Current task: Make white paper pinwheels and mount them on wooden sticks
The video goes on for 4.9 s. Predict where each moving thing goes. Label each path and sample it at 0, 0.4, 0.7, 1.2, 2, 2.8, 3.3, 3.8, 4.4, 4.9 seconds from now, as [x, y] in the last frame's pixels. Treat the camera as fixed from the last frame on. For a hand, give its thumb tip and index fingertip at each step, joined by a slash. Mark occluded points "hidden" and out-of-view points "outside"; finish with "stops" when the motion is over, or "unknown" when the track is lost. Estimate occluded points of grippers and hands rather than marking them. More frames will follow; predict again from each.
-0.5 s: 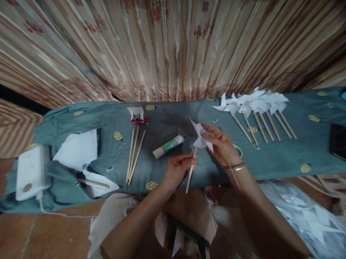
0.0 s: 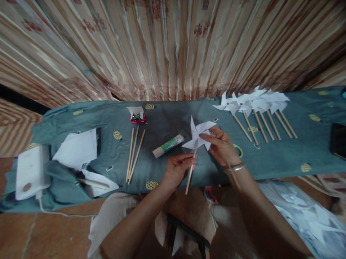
white paper pinwheel on wooden stick: [196, 148] [196, 148] [196, 149] [196, 150] [196, 152] [198, 181] [193, 186] [194, 185] [193, 186] [194, 179]
left hand: [200, 159]/[198, 156] [198, 161]/[198, 157] [198, 161]/[198, 157] [198, 161]/[199, 158] [199, 163]/[199, 160] [204, 198]/[200, 190] [200, 205]/[196, 196] [200, 205]/[196, 196] [200, 204]/[197, 197] [200, 199]/[196, 188]
right hand: [199, 136]/[201, 128] [199, 137]/[201, 132] [200, 137]/[201, 130] [199, 137]/[202, 133] [199, 138]/[201, 134] [199, 170]/[202, 155] [194, 170]/[195, 157] [194, 170]/[196, 159] [193, 170]/[195, 162] [204, 152]/[202, 151]

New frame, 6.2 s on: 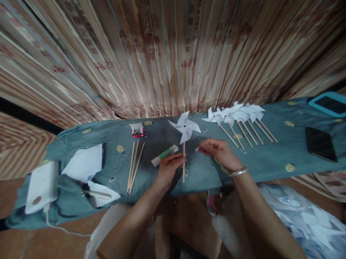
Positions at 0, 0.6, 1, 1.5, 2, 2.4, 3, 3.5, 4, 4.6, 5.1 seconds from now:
white paper pinwheel on wooden stick: [185, 140] [190, 143] [188, 142] [187, 141] [188, 142] [188, 142] [193, 146] [196, 148] [194, 145] [193, 145] [191, 145]
left hand: [188, 158]/[186, 155] [192, 162]/[190, 158] [190, 160]/[188, 157] [190, 160]/[188, 156] [191, 160]/[188, 157] [190, 161]/[189, 158] [195, 165]/[193, 162] [197, 167]/[195, 165] [196, 164]/[193, 162] stops
right hand: [198, 145]/[200, 150] [205, 135]/[207, 133] [200, 138]/[203, 132] [196, 141]/[198, 136] [198, 138]/[197, 141] [194, 140]/[195, 143] [211, 130]/[213, 131] [209, 133]/[208, 135] [205, 134]/[206, 140] [202, 136]/[201, 139] [198, 138]/[198, 141]

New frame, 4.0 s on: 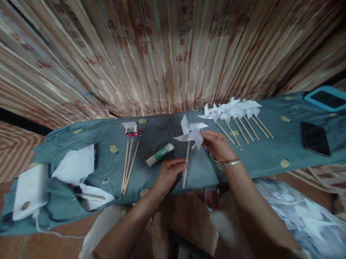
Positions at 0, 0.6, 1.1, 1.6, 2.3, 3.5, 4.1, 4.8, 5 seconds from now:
right hand: [199, 132]/[202, 138] [196, 135]/[197, 138] [193, 136]/[194, 139] [200, 134]/[199, 143] [206, 129]/[206, 134] [200, 133]/[201, 136] [196, 135]/[197, 137] [201, 131]/[200, 135] [206, 128]/[205, 133]

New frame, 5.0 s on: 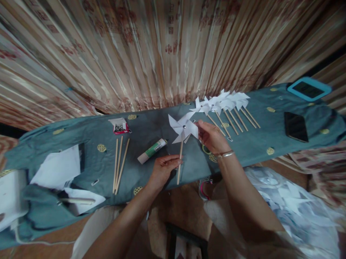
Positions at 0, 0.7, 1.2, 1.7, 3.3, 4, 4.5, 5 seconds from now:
white paper pinwheel on wooden stick: [182, 140] [181, 139] [181, 139] [180, 139] [190, 135] stops
left hand: [184, 161]/[182, 157] [185, 160]/[182, 157] [184, 160]/[182, 156] [183, 159]/[181, 156] [194, 157]/[193, 154] [194, 154]/[193, 154] stops
right hand: [197, 121]/[196, 127] [190, 129]/[192, 131] [187, 130]/[190, 133] [186, 131]/[188, 134] [243, 123]/[242, 124] [251, 114]/[255, 115] [244, 117]/[247, 117] [246, 114]/[249, 115]

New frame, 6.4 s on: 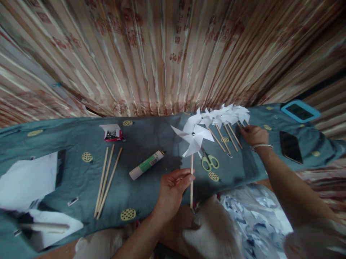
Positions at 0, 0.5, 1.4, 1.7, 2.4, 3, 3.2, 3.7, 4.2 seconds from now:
white paper pinwheel on wooden stick: [208, 127] [208, 127] [208, 127] [208, 127] [208, 127] [208, 127] [208, 127] [209, 125] [217, 122]
right hand: [240, 130]/[244, 131] [233, 133]/[235, 134] [230, 134]/[234, 135] [229, 134]/[232, 136] [221, 137]/[223, 139] [225, 134]/[228, 136] [225, 135]/[228, 135] [218, 139]/[220, 140] [223, 136]/[226, 137]

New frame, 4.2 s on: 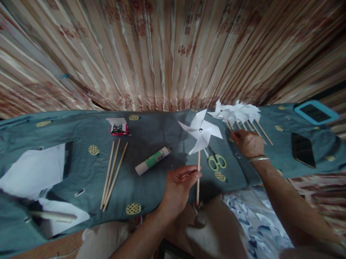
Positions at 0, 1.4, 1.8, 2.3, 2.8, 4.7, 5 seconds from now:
white paper pinwheel on wooden stick: [200, 148] [208, 149] [231, 120] [220, 122] [219, 124] [219, 133] [219, 133]
left hand: [204, 172]/[204, 171] [210, 179]/[208, 171] [213, 182]/[208, 171] stops
right hand: [232, 135]/[234, 136] [208, 186]/[206, 190] [233, 153]/[232, 154] [227, 143]/[229, 146] [227, 142]/[228, 144] [176, 165]/[176, 166] [178, 164]/[178, 164]

